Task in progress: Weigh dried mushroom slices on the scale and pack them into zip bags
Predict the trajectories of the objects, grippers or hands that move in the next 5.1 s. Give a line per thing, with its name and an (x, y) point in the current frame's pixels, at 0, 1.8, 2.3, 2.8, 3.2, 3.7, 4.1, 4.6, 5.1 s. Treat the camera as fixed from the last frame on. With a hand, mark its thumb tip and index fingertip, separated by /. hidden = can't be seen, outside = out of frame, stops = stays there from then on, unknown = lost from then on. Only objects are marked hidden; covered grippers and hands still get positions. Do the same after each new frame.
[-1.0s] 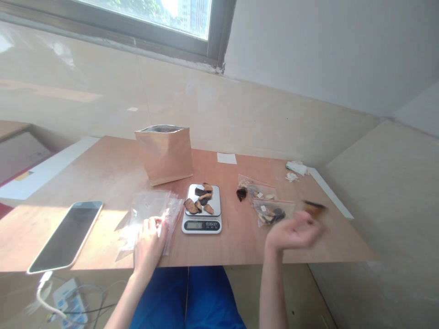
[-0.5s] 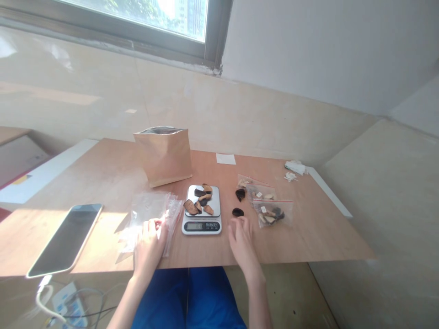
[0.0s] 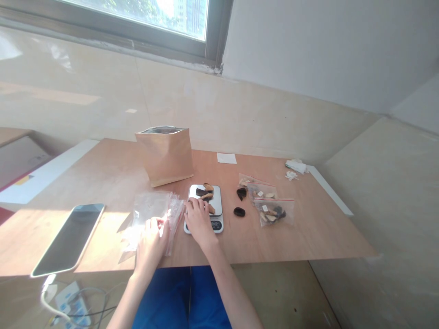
brown kraft paper pouch: (167, 156) (176, 193) (176, 192) (170, 174) (164, 158) stops
dark pointed mushroom slice: hidden hidden hidden (205, 222) (236, 201) (220, 196) stops
left hand: (166, 221)/(165, 223) (168, 222)/(170, 218) (164, 217)/(165, 213) unknown

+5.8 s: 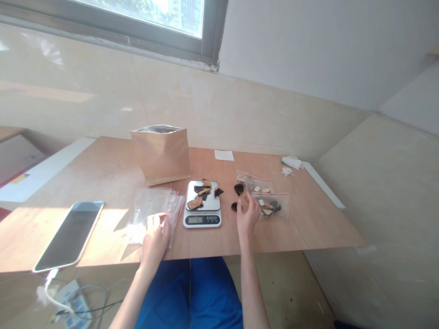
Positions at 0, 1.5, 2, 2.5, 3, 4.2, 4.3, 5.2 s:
dark oval mushroom slice: (235, 207) (236, 207) (236, 207) (223, 200) (210, 203) stops
dark curled mushroom slice: (239, 189) (239, 189) (239, 189) (239, 189) (239, 189) (239, 189) (239, 189) (219, 195)
narrow dark-edged mushroom slice: (248, 196) hidden hidden (246, 213) (246, 213) (232, 208) (233, 203) (242, 203)
left hand: (167, 220)/(167, 217) (202, 197)/(196, 187) (206, 192)/(205, 189) (205, 185)/(202, 184) (204, 186)/(199, 184) (220, 237)/(221, 237) (217, 224)/(219, 218) (210, 221)/(212, 218)
right hand: (239, 202)/(243, 194) (237, 212)/(238, 205) (237, 211)/(237, 205) (224, 204)/(222, 200) (209, 204)/(209, 198) (238, 204)/(233, 206) (238, 200)/(235, 199) (218, 195)/(215, 191)

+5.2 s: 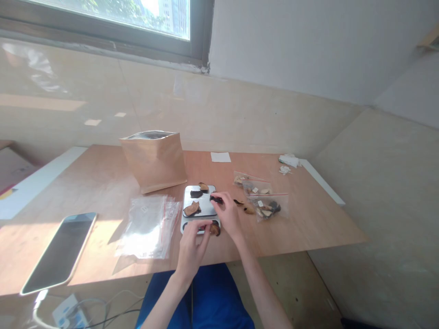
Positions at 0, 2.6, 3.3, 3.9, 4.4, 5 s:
clear zip bag with red seal: (145, 226) (139, 217) (139, 222) stops
dark curled mushroom slice: (216, 199) (213, 221) (177, 219) (196, 192) stops
dark-capped mushroom slice: hidden hidden hidden (239, 211) (240, 208) (192, 250)
left hand: (208, 227)/(210, 224) (164, 223)/(163, 218) (181, 221)/(181, 213) (194, 242)/(202, 233) (192, 253)/(197, 260) (192, 251)/(193, 246)
right hand: (216, 200)/(212, 195) (209, 217)/(205, 205) (193, 209)/(192, 208) (240, 218)/(240, 208) (241, 210)/(238, 205) (198, 256)/(197, 236)

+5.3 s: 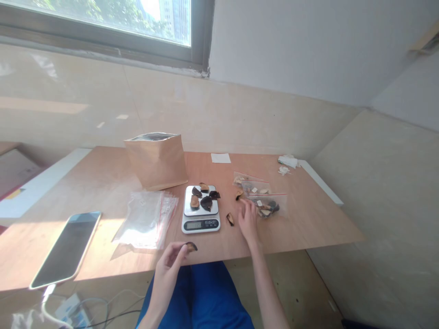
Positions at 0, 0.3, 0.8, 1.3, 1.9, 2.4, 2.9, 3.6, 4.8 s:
clear zip bag with red seal: (142, 220) (142, 220) (142, 220) (142, 220) (142, 220) (142, 220) (143, 215) (149, 214) (152, 216)
tan curved mushroom slice: (239, 196) (236, 195) (195, 210) (195, 215) (196, 212) (239, 209) stops
dark-capped mushroom slice: (191, 247) (192, 252) (187, 252) (191, 255) (217, 243) (236, 221) (238, 203) stops
left hand: (187, 247)/(188, 248) (188, 250)/(189, 254) (183, 250)/(185, 254) (189, 253)/(189, 257) (198, 220)/(203, 214) (180, 214)/(182, 208) (161, 222)/(156, 224) (162, 223)/(161, 227) (165, 228)/(163, 229)
right hand: (240, 207)/(239, 199) (237, 196)/(235, 192) (197, 211)/(192, 211) (204, 244)/(199, 232) (217, 242)/(214, 238) (236, 222)/(233, 218) (233, 214)/(231, 205) (191, 249)/(179, 247) (253, 206)/(245, 195)

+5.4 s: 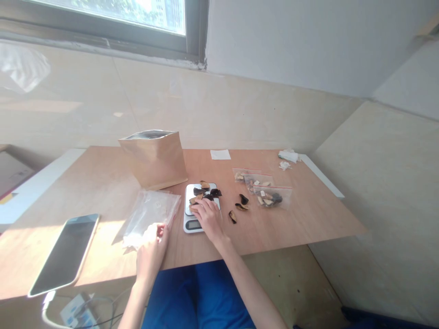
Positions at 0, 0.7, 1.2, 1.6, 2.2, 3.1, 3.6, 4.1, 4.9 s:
clear zip bag with red seal: (153, 217) (153, 217) (153, 217) (183, 217) (166, 225) (173, 210) (176, 214) (180, 213) (181, 217)
dark oval mushroom slice: (209, 197) (209, 197) (209, 197) (209, 197) (209, 197) (209, 197) (207, 201) (191, 208) hidden
dark pointed mushroom slice: (215, 193) (215, 193) (215, 193) (215, 193) (215, 193) (215, 193) (215, 193) (215, 193) (208, 187)
left hand: (167, 228)/(165, 230) (167, 229)/(165, 230) (167, 228)/(165, 230) (181, 249)/(181, 249) (156, 229)/(156, 239) (166, 209)/(168, 210) (164, 209)/(168, 206) (174, 213)/(177, 216) (169, 215)/(171, 221)
right hand: (194, 212)/(190, 209) (237, 222)/(235, 216) (232, 223)/(234, 217) (194, 242)/(189, 242) (205, 214)/(197, 215) (199, 196)/(197, 192) (209, 209)/(202, 203) (194, 198)/(190, 196) (205, 192)/(207, 181)

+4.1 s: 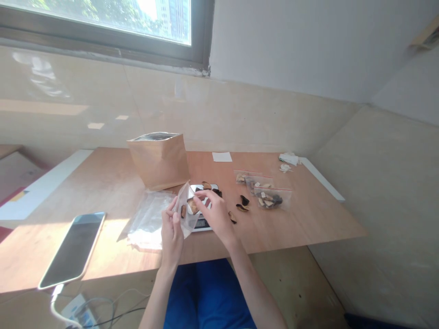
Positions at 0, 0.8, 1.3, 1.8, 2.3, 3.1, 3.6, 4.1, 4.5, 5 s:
clear zip bag with red seal: (184, 211) (185, 214) (183, 214) (181, 214) (184, 219) (194, 214) (199, 227) (200, 233) (202, 237) (198, 234)
dark pointed mushroom slice: (217, 193) (210, 187) hidden hidden hidden hidden hidden hidden hidden hidden
right hand: (198, 197)/(193, 195) (207, 192)/(209, 181) (193, 198)/(195, 185) (198, 193)/(199, 192) (181, 197)/(183, 192) (208, 216)/(207, 204) (222, 215)/(210, 202) (234, 211)/(224, 215) (242, 212)/(225, 222) (226, 214)/(219, 218)

